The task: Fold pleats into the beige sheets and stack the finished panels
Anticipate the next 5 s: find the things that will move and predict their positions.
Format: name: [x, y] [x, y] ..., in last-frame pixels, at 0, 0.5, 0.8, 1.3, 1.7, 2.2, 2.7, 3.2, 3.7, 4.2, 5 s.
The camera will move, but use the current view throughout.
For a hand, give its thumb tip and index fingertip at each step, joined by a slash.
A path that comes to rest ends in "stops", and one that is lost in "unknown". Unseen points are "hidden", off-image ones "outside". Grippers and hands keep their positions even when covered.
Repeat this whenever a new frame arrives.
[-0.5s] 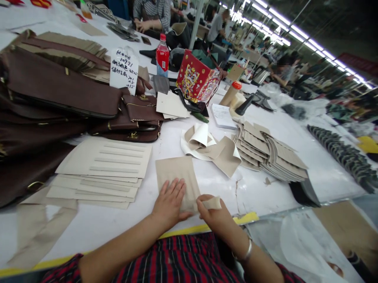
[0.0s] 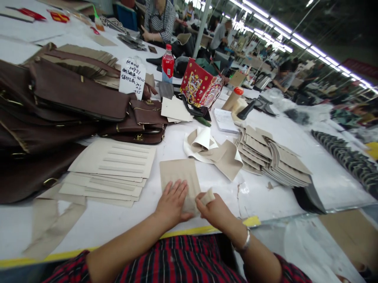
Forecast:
cream creasing stick: [207, 197] [195, 178] [190, 163] [189, 163] [187, 169] [185, 171] [179, 178] [180, 186] [188, 189] [223, 228] [219, 174]
left hand: [192, 215]/[189, 187] [183, 213]/[177, 181] [182, 214]/[177, 182] [183, 213]/[177, 181] [183, 213]/[176, 180] [173, 219]/[168, 182] [173, 220]/[167, 182] [167, 221]/[162, 182] [161, 202]/[160, 177] [166, 188]/[170, 173] [192, 225]/[201, 210]
right hand: [196, 195]/[196, 201] [188, 182]/[188, 188] [185, 169]/[184, 174] [184, 172]/[184, 178] [180, 172]/[179, 178] [177, 175]/[177, 180] [172, 178]/[172, 183] [171, 185]/[171, 189] [174, 192]/[172, 199] [201, 226]/[196, 225] [209, 175]/[205, 174]

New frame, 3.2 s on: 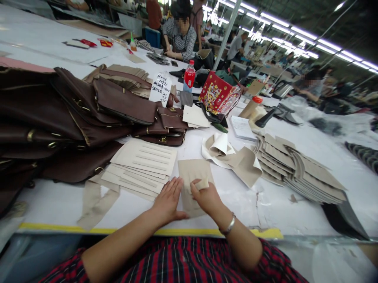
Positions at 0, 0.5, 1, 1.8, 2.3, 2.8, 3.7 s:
cream creasing stick: [201, 185] [209, 188] [243, 229] [240, 177] [199, 162] [233, 198] [211, 197]
left hand: [187, 216]/[183, 179] [183, 197]/[183, 174] [187, 185]/[190, 172] [211, 223]/[220, 210] [209, 222]/[214, 211] [188, 204]/[194, 188] [190, 212]/[192, 195]
right hand: [193, 183]/[192, 187] [196, 189]/[193, 196] [221, 224]/[215, 223] [230, 177]/[225, 175] [197, 169]/[194, 169] [220, 196]/[215, 198] [200, 195]/[197, 197]

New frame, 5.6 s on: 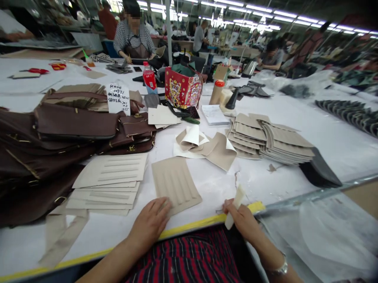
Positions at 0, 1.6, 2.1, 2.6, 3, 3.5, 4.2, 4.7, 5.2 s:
cream creasing stick: [234, 208] hidden [259, 171] stops
beige pleated sheet: [190, 139] [190, 139] [190, 139] [190, 139] [196, 141] [179, 139] [200, 197] [179, 186] [176, 183]
cream ribbed backing board: [112, 170] [112, 170] [110, 173] [144, 175] [180, 170] [180, 170] hidden hidden hidden
left hand: [165, 217]/[171, 205] [172, 185]/[175, 172] [132, 185]/[127, 169] [157, 193]/[160, 178] [194, 148]/[198, 141] [175, 114]/[176, 117] [172, 188]/[176, 187] [164, 199]/[162, 191] [162, 190]/[159, 183]

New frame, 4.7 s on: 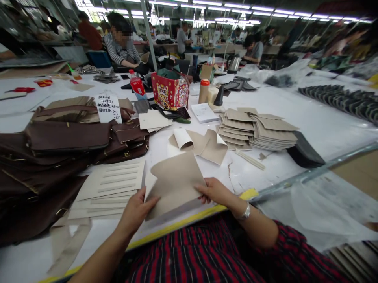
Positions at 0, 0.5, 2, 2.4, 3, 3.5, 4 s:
left hand: [161, 195]/[160, 189] [159, 189]/[156, 183] [160, 190]/[156, 181] [151, 197]/[147, 182] [150, 200]/[149, 182] [194, 204]/[199, 197] [195, 201]/[199, 194]
right hand: [194, 188]/[196, 193] [196, 185]/[203, 190] [197, 190]/[199, 190] [196, 190]/[201, 192] [196, 190]/[201, 192] [197, 190]/[199, 190] [199, 185]/[197, 186]

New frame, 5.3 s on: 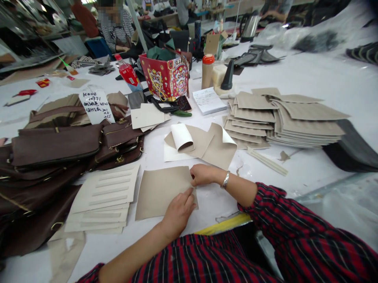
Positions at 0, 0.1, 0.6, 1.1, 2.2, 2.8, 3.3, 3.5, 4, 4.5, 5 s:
left hand: [194, 205]/[194, 199] [194, 204]/[194, 201] [191, 202]/[194, 198] [190, 202]/[194, 197] [157, 223]/[168, 213] [144, 231]/[149, 218] [147, 224]/[151, 220] [168, 213]/[169, 211] [168, 211]/[163, 203] [165, 200]/[161, 196] [157, 190]/[156, 190]
right hand: [195, 184]/[193, 182] [194, 182]/[193, 180] [192, 173]/[190, 171] [192, 174]/[190, 171] [187, 218]/[179, 214] [189, 219]/[177, 214] [188, 215]/[179, 210] [175, 211]/[169, 208] [176, 209]/[176, 201] [175, 200]/[176, 192] [175, 191]/[177, 186]

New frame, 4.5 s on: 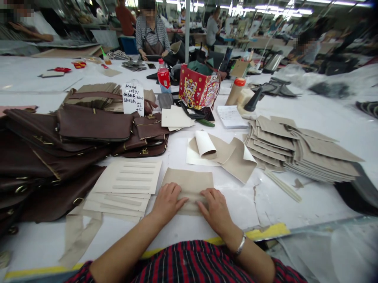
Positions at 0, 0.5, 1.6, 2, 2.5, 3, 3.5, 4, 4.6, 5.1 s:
cream creasing stick: [283, 186] [283, 186] [283, 186] [283, 186] [283, 186] [283, 186] [283, 186] [283, 186] [284, 188] [222, 184]
left hand: [187, 198]/[183, 193] [180, 187]/[177, 187] [188, 183]/[191, 175] [189, 183]/[191, 174] [189, 182]/[190, 173] [181, 182]/[179, 171] [175, 193]/[175, 179] [170, 216]/[176, 203] [190, 198]/[185, 179] [191, 198]/[185, 178]
right hand: [198, 200]/[199, 193] [198, 192]/[200, 187] [196, 181]/[191, 175] [210, 180]/[204, 174] [205, 187]/[197, 177] [199, 188]/[205, 173] [179, 197]/[184, 177] [230, 182]/[225, 176] [280, 179]/[268, 177] [215, 181]/[215, 189]

